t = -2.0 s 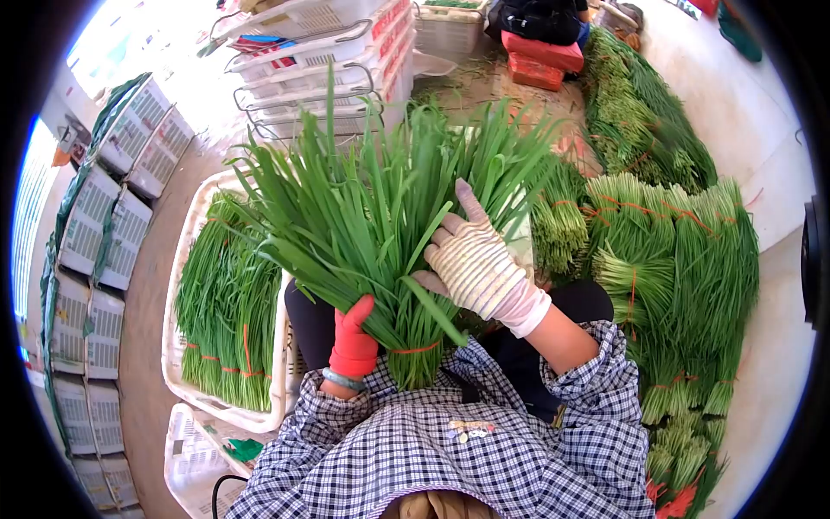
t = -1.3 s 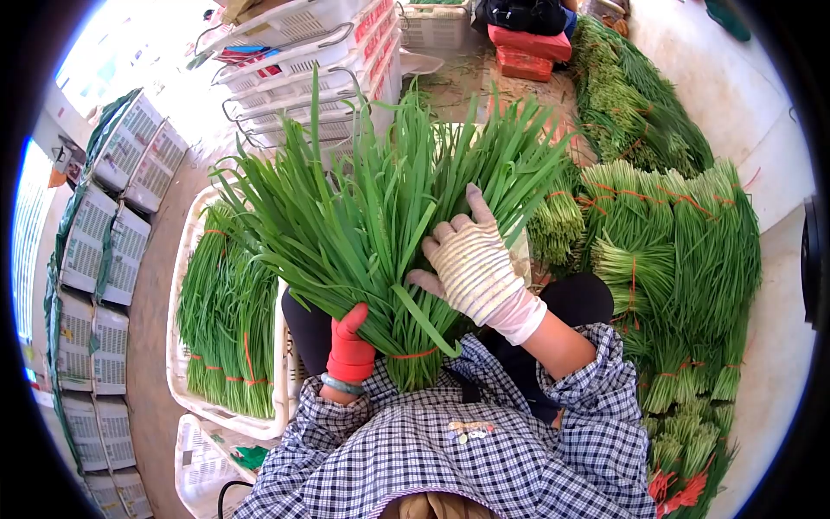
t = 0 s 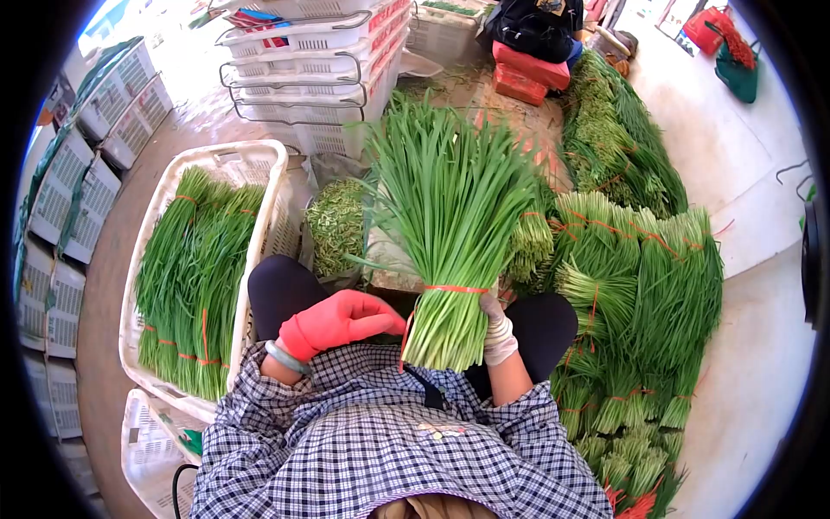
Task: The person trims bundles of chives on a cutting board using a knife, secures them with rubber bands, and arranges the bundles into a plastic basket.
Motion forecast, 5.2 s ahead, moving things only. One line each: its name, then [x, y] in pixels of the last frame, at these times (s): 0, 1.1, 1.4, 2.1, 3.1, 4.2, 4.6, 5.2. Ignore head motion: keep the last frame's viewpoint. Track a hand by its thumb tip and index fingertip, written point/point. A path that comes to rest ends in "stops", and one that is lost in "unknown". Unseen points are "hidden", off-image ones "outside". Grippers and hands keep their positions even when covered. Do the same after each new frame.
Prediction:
tied bundle of chives: [454, 227] [380, 261] [385, 260] [389, 260] [393, 260] [391, 251] [397, 254] [398, 258]
left hand: [391, 327]/[404, 321] [356, 285]/[392, 284] [364, 287]/[397, 286] [368, 287]/[401, 288] [373, 288]/[402, 289] [408, 298]/[408, 277] [397, 295]/[406, 277] [402, 301]/[406, 279]
right hand: [486, 299]/[437, 288] [431, 216]/[427, 197] [439, 226]/[431, 205] [448, 232]/[436, 215] [465, 227]/[448, 220] [396, 233]/[396, 220] [465, 252]/[459, 247] [427, 255]/[427, 234]

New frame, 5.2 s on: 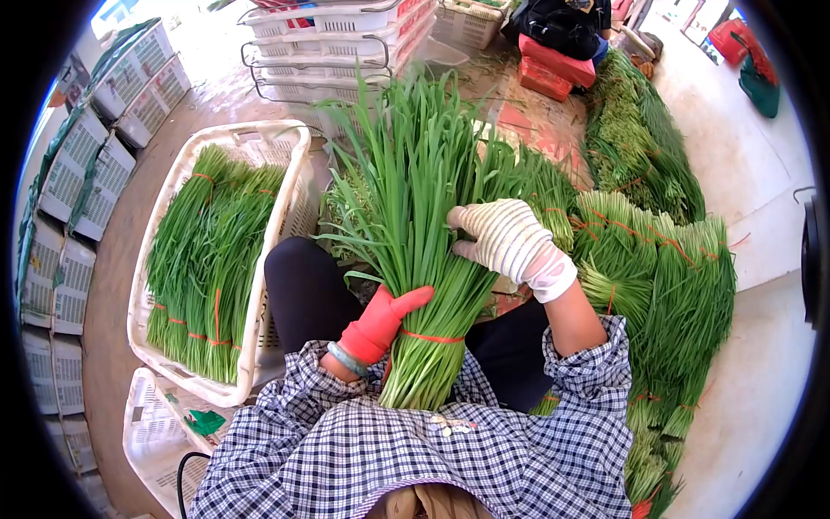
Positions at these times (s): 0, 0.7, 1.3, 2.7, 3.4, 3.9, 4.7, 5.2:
tied bundle of chives: [425, 247] [430, 229] [424, 223] [383, 243] [382, 244] [231, 329] [203, 348] [220, 326]
left hand: [427, 291]/[431, 269] [408, 278]/[422, 264] [406, 253]/[405, 231] [362, 242]/[357, 178] [389, 235]/[374, 186] [158, 249]/[166, 237] [159, 294]/[153, 293] [215, 255]/[208, 244]
right hand: [456, 246]/[457, 224] [533, 242]/[537, 204] [468, 196]/[493, 162] [368, 292]/[421, 174] [432, 231]/[477, 122] [444, 329]/[429, 306] [619, 314]/[612, 315] [615, 300]/[608, 308]

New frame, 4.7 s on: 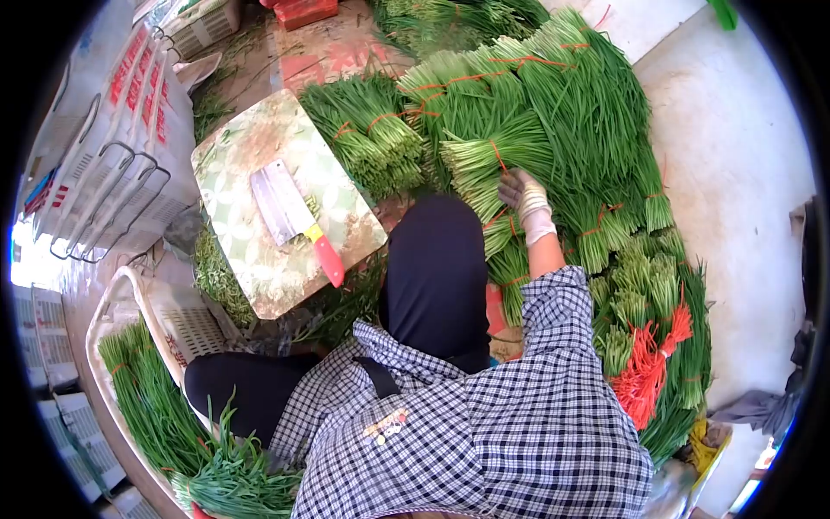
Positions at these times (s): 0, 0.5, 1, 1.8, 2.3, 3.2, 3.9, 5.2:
tied bundle of chives: [240, 480] [226, 461] hidden hidden hidden hidden hidden [222, 513]
tied bundle of chives: [599, 91] [599, 91] [599, 91] [599, 91] [599, 91] [591, 83] [563, 96] [419, 83]
left hand: [180, 479]/[177, 480] [172, 420]/[163, 415] [199, 388]/[191, 386] [207, 373]/[200, 375] [210, 363]/[205, 367] [215, 335]/[212, 340] [207, 364]/[205, 368] [457, 257]/[311, 85]
right hand: [517, 167]/[512, 170] [505, 153]/[505, 163] [503, 156]/[499, 165] [528, 69]/[543, 47] [517, 74]/[531, 50] [595, 81]/[608, 71] [577, 109]/[585, 85] [417, 177]/[406, 15]

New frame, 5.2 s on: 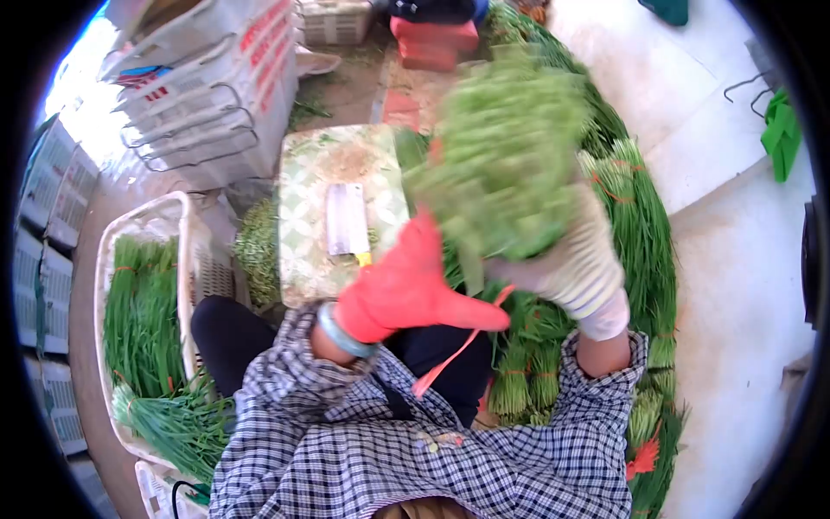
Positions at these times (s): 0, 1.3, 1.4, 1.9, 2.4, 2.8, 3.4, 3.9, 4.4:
tied bundle of chives: [503, 182] [286, 333] [289, 331] [306, 321] [172, 249] [205, 267] [183, 193] [239, 271] [246, 272]
cleaver with red handle: [349, 227] [349, 227] [349, 227] [349, 227] [349, 227] [349, 227] [349, 227] [403, 220] [358, 253]
left hand: [487, 317]/[441, 163] [262, 369]/[283, 301] [259, 370]/[283, 289] [284, 338]/[283, 258] [158, 247]/[125, 156] [219, 261]/[153, 149] [199, 176]/[159, 91] [310, 274]/[308, 214] [337, 273]/[326, 214]
right hand: [485, 256]/[519, 143] [206, 246]/[208, 253] [211, 234]/[216, 242] [230, 199]/[231, 209] [203, 200]/[187, 125] [118, 165]/[139, 157] [356, 253]/[386, 232] [401, 262]/[410, 242] [368, 299]/[377, 291]

